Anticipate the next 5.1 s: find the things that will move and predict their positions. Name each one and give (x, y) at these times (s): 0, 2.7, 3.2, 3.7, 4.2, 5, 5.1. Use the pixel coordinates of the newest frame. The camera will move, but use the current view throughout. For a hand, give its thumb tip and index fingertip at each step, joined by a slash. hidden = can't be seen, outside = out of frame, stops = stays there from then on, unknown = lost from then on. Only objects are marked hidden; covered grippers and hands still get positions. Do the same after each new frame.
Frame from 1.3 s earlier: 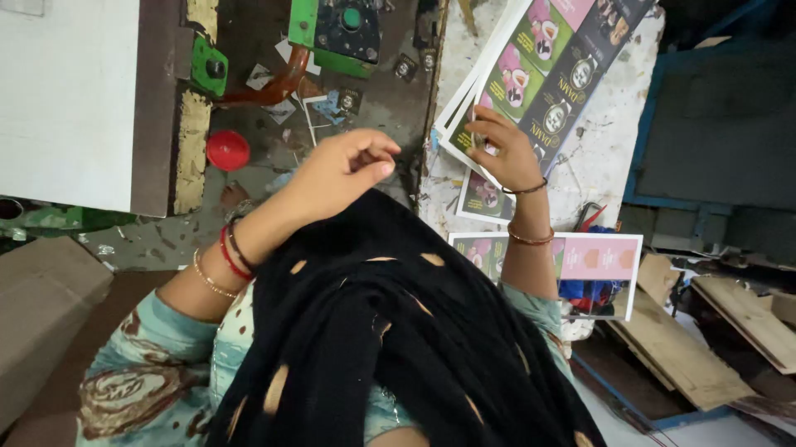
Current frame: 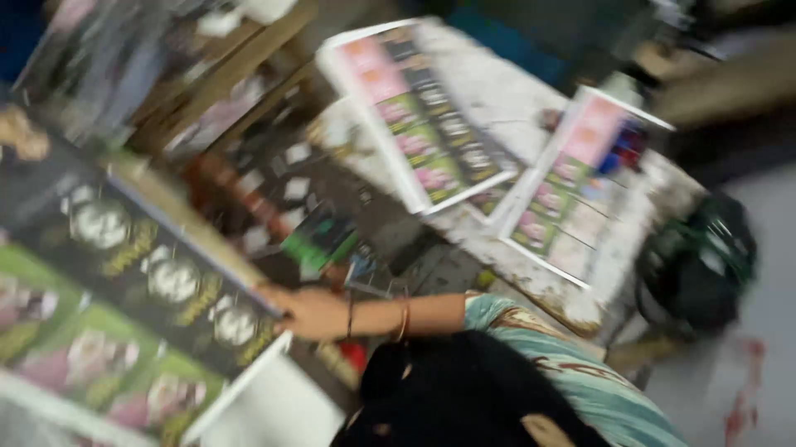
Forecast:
printed label sheet: (87, 286) hidden hidden hidden (42, 354) stops
printed label sheet: (417, 114) (417, 114) (417, 114) (417, 114) (417, 114) (413, 161) (402, 165)
right hand: (281, 327)/(259, 284) (391, 234)/(389, 217) (408, 227)/(387, 215) (417, 218)/(399, 210) (420, 201)/(400, 189) (464, 258)/(465, 235) (450, 270)/(449, 249)

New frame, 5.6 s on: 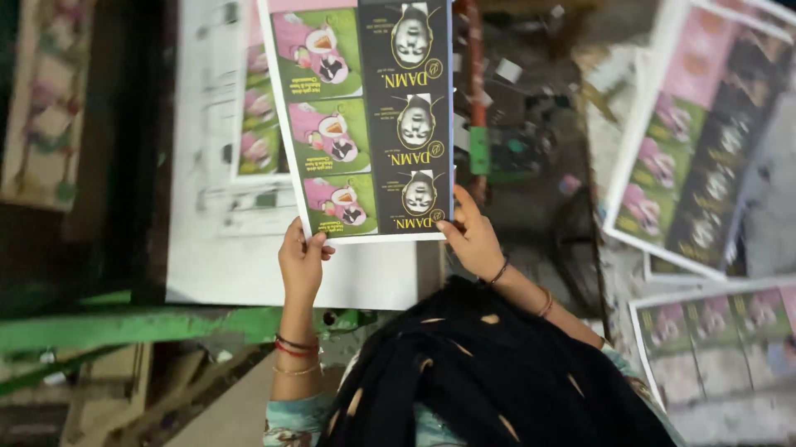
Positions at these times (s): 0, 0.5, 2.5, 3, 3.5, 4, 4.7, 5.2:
printed label sheet: (358, 62) (216, 82) hidden hidden hidden hidden (305, 169) (305, 169)
printed label sheet: (699, 137) (699, 137) (699, 137) (699, 137) (699, 137) (699, 137) (704, 125) (685, 184)
left hand: (321, 235)/(313, 216) (237, 206)/(234, 194) (305, 343)/(286, 327) (445, 289)/(427, 276) (524, 273)/(519, 249) (530, 267)/(526, 246) (637, 195)/(646, 208) (554, 267)/(560, 255)
right hand: (443, 225)/(456, 184) (319, 179)/(319, 139) (601, 238)/(606, 191) (665, 204)/(654, 181) (629, 202)/(625, 181) (631, 200)/(626, 182) (635, 225)/(637, 202) (650, 274)/(652, 258)

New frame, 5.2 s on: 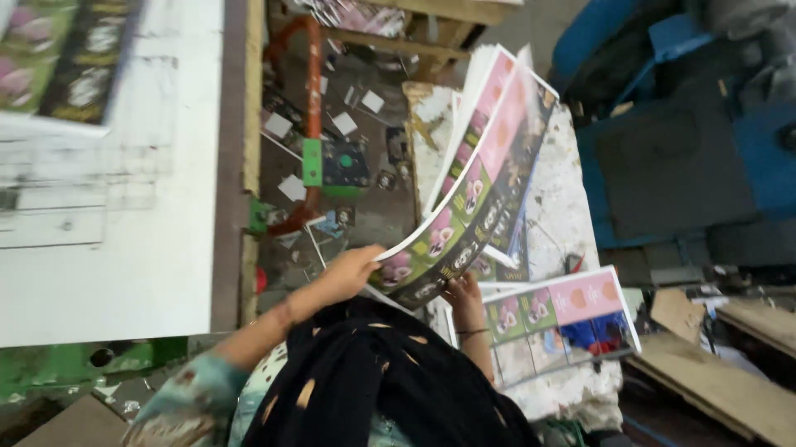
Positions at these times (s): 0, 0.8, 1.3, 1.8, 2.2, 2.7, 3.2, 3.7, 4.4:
printed label sheet: (479, 205) outside outside (152, 19) (27, 61) outside (126, 33) outside outside
left hand: (375, 263)/(382, 252) (80, 215)/(74, 219) (156, 283)/(175, 270) (160, 125)/(176, 125) (126, 183)/(127, 161) (119, 51)/(119, 33) (123, 114)/(130, 104) (36, 127)/(36, 110) (24, 156)/(13, 139)
right hand: (453, 276)/(456, 264) (177, 143)/(187, 128) (234, 141)/(229, 128) (290, 82)/(291, 69) (240, 86)/(236, 77) (272, 5)/outside (246, 102)/(253, 68) (177, 79)/(184, 38) (187, 125)/(194, 90)

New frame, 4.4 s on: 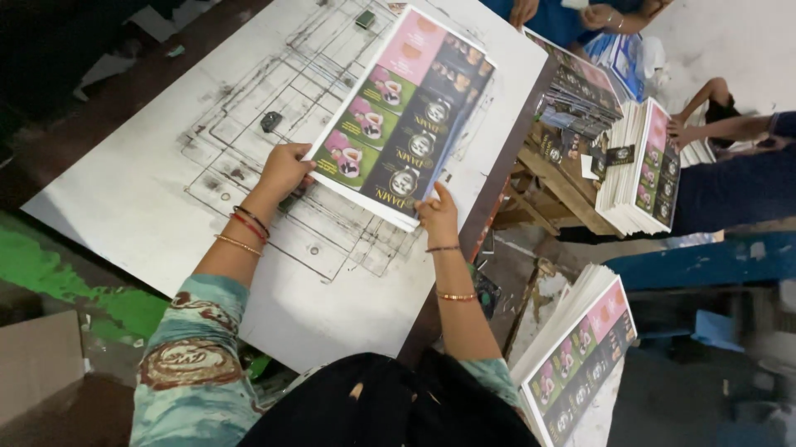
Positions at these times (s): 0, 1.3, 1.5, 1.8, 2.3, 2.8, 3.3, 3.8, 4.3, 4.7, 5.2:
printed label sheet: (404, 114) (433, 127) (418, 119) (390, 112) (390, 108) (400, 112) stops
printed label sheet: (580, 363) (580, 363) (580, 363) (580, 363) (580, 363) (580, 363) (580, 363) (580, 363) (580, 363) (580, 363) (617, 332)
left hand: (314, 164)/(312, 147) (336, 173)/(338, 160) (310, 157)/(308, 148) (277, 152)/(272, 146) (271, 145)/(266, 139) (134, 175)/(116, 158) (191, 299)/(159, 277) (459, 333)/(445, 318) (526, 350)/(529, 332) (506, 343)/(507, 325) (543, 339)/(544, 344)
right hand: (419, 205)/(435, 183) (423, 242)/(433, 229) (410, 239)/(416, 228) (415, 246)/(420, 234) (501, 289)/(512, 285) (473, 306)/(499, 289) (479, 291)/(495, 270) (542, 350)/(545, 337) (553, 360)/(556, 341) (556, 359)/(561, 338) (562, 362)/(570, 341)

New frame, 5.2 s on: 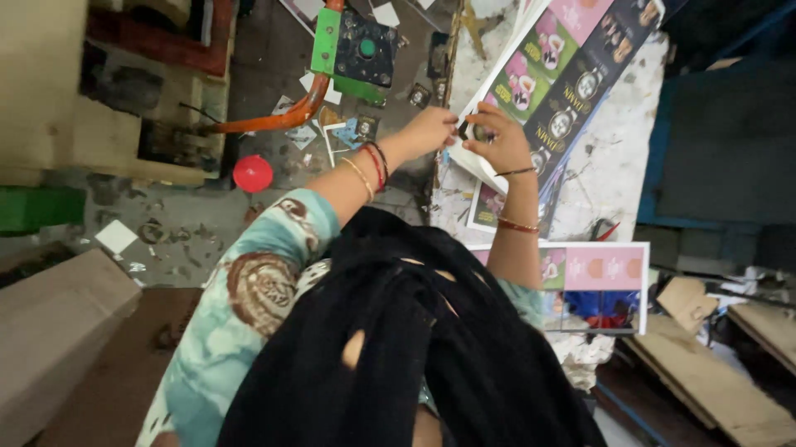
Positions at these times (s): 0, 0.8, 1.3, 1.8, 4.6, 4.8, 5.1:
printed label sheet: (566, 75) (543, 107) (480, 5) outside hidden hidden hidden
left hand: (454, 130)/(459, 136) (419, 167)/(423, 165) (297, 136)/(285, 128) unknown
right hand: (465, 149)/(468, 118) (510, 208)/(521, 199) (430, 169)/(439, 148) (157, 70)/(157, 59) (426, 151)/(437, 126) (451, 176)/(474, 133) (461, 164)/(471, 140)

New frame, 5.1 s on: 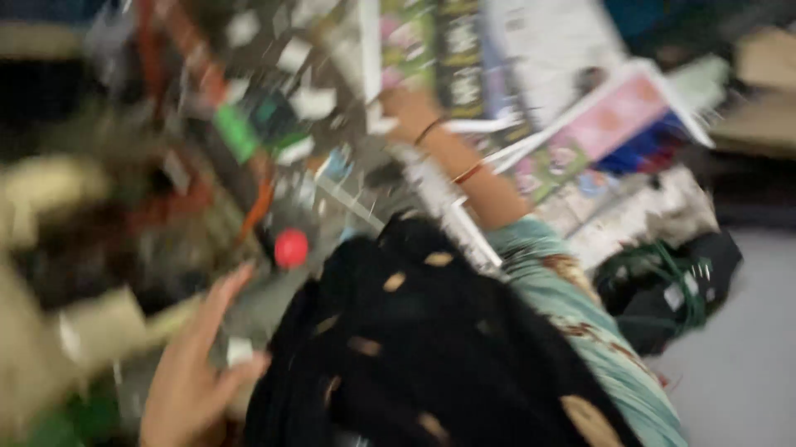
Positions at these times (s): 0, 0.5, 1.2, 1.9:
left hand: (265, 358)/(234, 277) (279, 346)/(237, 285) (296, 311)/(265, 248) (286, 279)/(272, 230)
right hand: (391, 136)/(384, 109) (378, 140)/(359, 119) (368, 134)/(352, 116) (358, 133)/(343, 118)

